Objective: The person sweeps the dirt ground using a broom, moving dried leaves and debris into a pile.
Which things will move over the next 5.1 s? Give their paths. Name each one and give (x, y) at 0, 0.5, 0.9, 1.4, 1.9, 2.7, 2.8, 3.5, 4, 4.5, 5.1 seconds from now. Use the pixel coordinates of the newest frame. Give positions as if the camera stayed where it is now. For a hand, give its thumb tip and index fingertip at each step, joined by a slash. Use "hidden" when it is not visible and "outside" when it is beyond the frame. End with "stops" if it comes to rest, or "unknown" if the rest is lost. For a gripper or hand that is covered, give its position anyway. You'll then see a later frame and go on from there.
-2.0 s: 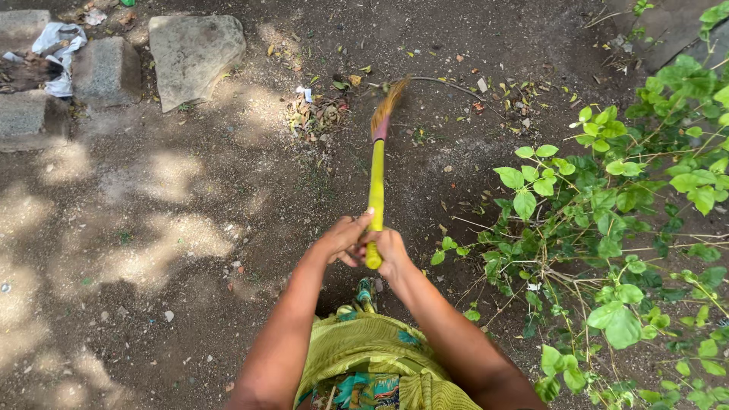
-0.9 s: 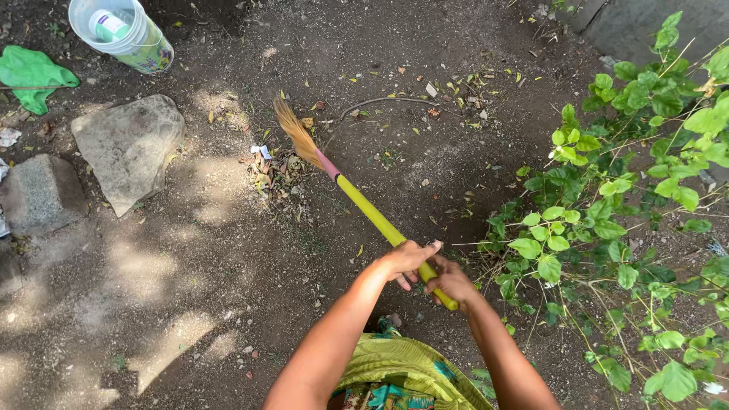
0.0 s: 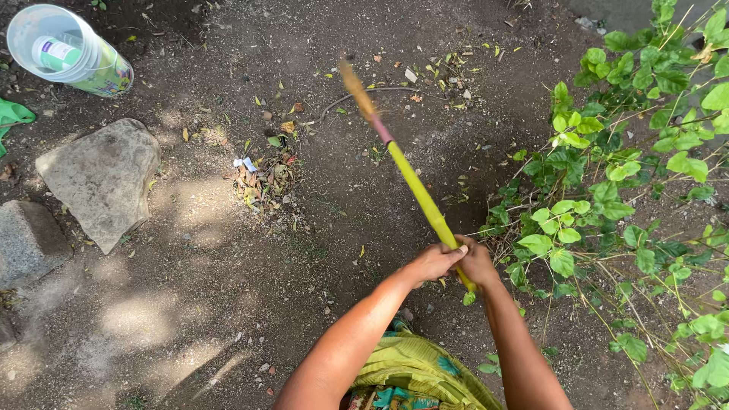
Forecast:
yellow-handled grass broom: (407, 172) (411, 176) (447, 138) (497, 125) (462, 140) (481, 135) (478, 130) (465, 129) (434, 134) (437, 139) (415, 136)
thin curved twig: (366, 91) (366, 91) (366, 91) (366, 91) (366, 91) (366, 91) (366, 91) (366, 91) (366, 91) (366, 91) (272, 121)
left hand: (466, 249)/(464, 256) (455, 238)/(448, 249) (465, 219)/(452, 222) (505, 197)/(491, 201) (517, 193)/(506, 209) (523, 191)/(515, 211) (531, 193)/(520, 209) (518, 192)/(500, 203) (474, 183)/(478, 203) (456, 186)/(458, 203) (438, 197)/(444, 213)
right hand: (453, 256)/(452, 237) (439, 240)/(437, 229) (455, 217)/(461, 203) (486, 194)/(493, 184) (491, 202)/(490, 183) (503, 207)/(506, 195) (512, 204)/(517, 186) (507, 206)/(509, 184) (464, 194)/(466, 189) (450, 201)/(452, 199) (435, 202)/(435, 193)

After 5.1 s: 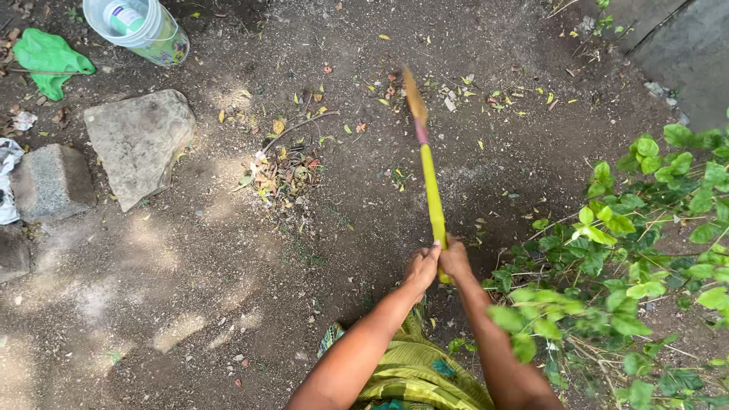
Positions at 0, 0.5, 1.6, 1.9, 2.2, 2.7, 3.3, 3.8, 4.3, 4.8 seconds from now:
yellow-handled grass broom: (429, 174) (392, 169) (450, 189) (440, 145) (485, 147) (451, 134) (436, 146) (445, 157) (443, 146) (455, 131)
left hand: (436, 243)/(439, 260) (413, 245)/(415, 259) (412, 222)/(413, 226) (445, 212)/(441, 228) (463, 204)/(457, 215) (477, 208)/(462, 219) (474, 215)/(467, 235) (465, 214)/(457, 232) (463, 201)/(460, 209) (483, 199)/(466, 203)
right hand: (435, 245)/(438, 235) (414, 255)/(415, 240) (419, 215)/(416, 216) (445, 211)/(442, 209) (459, 197)/(460, 195) (461, 212)/(460, 202) (469, 221)/(466, 213) (450, 216)/(453, 210) (450, 213)/(456, 199) (481, 208)/(484, 189)

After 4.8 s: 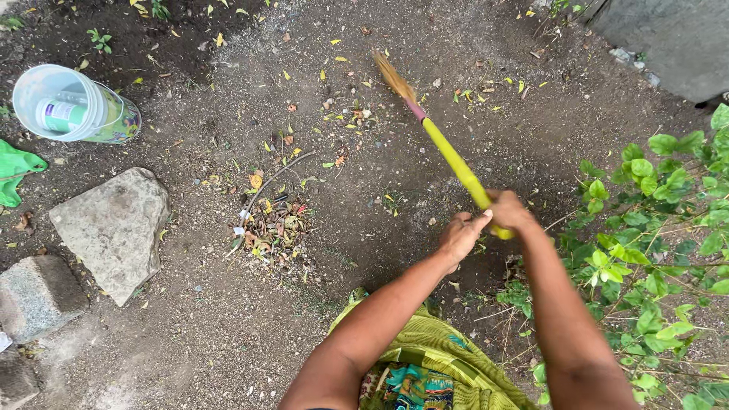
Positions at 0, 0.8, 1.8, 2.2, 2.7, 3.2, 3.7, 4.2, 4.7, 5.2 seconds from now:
yellow-handled grass broom: (441, 141) (406, 170) (414, 158) (407, 159) (484, 122) (533, 146) (528, 147) (487, 132) (459, 154) (488, 167)
left hand: (488, 215)/(469, 217) (461, 213)/(445, 222) (474, 205)/(476, 215) (459, 207)/(466, 218) (486, 198)/(492, 212) (565, 195)/(554, 199) (553, 207)/(549, 228) (538, 199)/(532, 211) (505, 196)/(491, 205) (486, 198)/(485, 210)
right hand: (483, 215)/(481, 191) (445, 237)/(439, 217) (469, 217)/(462, 204) (463, 219)/(458, 201) (485, 212)/(484, 203) (525, 196)/(521, 194) (538, 219)/(533, 210) (529, 222)/(525, 205) (495, 207)/(486, 207) (477, 214)/(470, 212)

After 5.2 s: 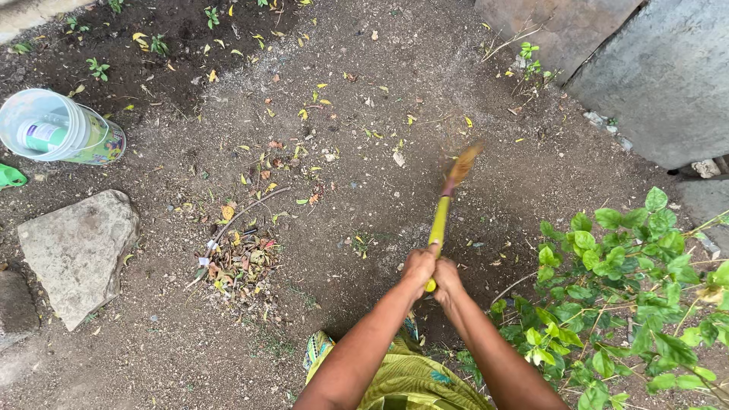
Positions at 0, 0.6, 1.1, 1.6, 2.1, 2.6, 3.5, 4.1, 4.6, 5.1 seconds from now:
yellow-handled grass broom: (441, 213) (394, 196) (402, 191) (397, 172) (451, 190) (467, 175) (456, 192) (450, 179) (422, 164) (410, 159)
left hand: (434, 243)/(434, 255) (407, 233)/(415, 246) (415, 238)/(416, 248) (428, 240)/(433, 248) (451, 247)/(449, 253) (458, 251)/(454, 259) (460, 246)/(461, 257) (460, 239)/(460, 250) (459, 231)/(449, 236) (448, 217)/(444, 223)
right hand: (430, 258)/(424, 256) (404, 257)/(400, 251) (413, 253)/(408, 246) (430, 252)/(430, 235) (449, 242)/(451, 236) (462, 238)/(471, 230) (460, 246)/(466, 237) (454, 235)/(459, 232) (461, 228)/(458, 219) (443, 212)/(436, 212)

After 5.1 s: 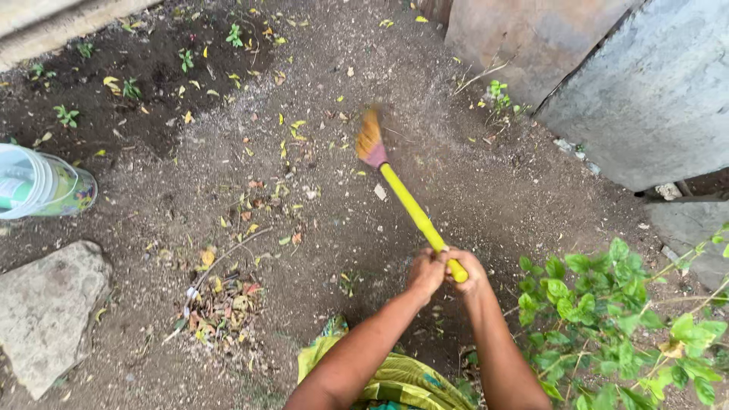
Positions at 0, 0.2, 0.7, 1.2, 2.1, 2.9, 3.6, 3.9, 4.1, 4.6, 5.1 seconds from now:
yellow-handled grass broom: (402, 194) (402, 177) (389, 186) (430, 181) (420, 162) (394, 162) (388, 159) (433, 149) (417, 178) (406, 149) (382, 156)
left hand: (444, 253)/(440, 258) (438, 240)/(427, 250) (430, 232)/(425, 248) (445, 209)/(438, 217) (493, 178)/(483, 184) (482, 167)/(467, 175) (478, 157)/(466, 164) (484, 157)/(476, 167) (477, 167)/(466, 184) (479, 159)/(456, 170) (459, 161)/(457, 179)
right hand: (438, 246)/(431, 246) (433, 245)/(425, 247) (429, 238)/(425, 237) (450, 225)/(458, 230) (497, 195)/(486, 181) (484, 184)/(467, 169) (492, 184)/(473, 169) (495, 191)/(490, 180) (488, 206)/(487, 204) (484, 196)/(478, 183) (470, 189)/(459, 171)

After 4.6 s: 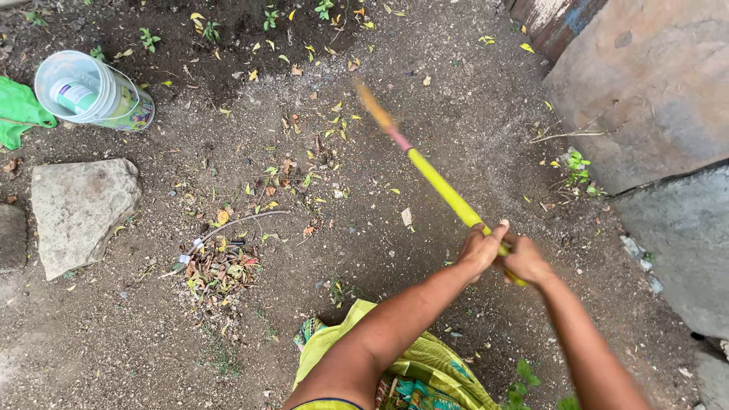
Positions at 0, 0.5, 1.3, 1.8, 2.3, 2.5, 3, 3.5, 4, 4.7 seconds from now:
yellow-handled grass broom: (439, 183) (413, 180) (395, 160) (426, 159) (407, 126) (408, 123) (407, 116) (401, 133) (494, 113) (526, 106)
left hand: (506, 224)/(481, 224) (485, 218)/(477, 233) (466, 204)/(457, 214) (459, 199)/(452, 214) (453, 177)/(444, 184) (440, 168)/(429, 174) (472, 166)/(468, 172) (471, 177)/(465, 187) (536, 172)/(530, 186) (576, 163)/(545, 169)
right hand: (498, 262)/(498, 246) (487, 249)/(485, 225) (457, 210)/(453, 201) (448, 210)/(453, 212) (438, 186)/(437, 181) (423, 180)/(426, 178) (463, 182)/(473, 179) (464, 186)/(466, 182) (522, 194)/(517, 192) (568, 182)/(572, 170)

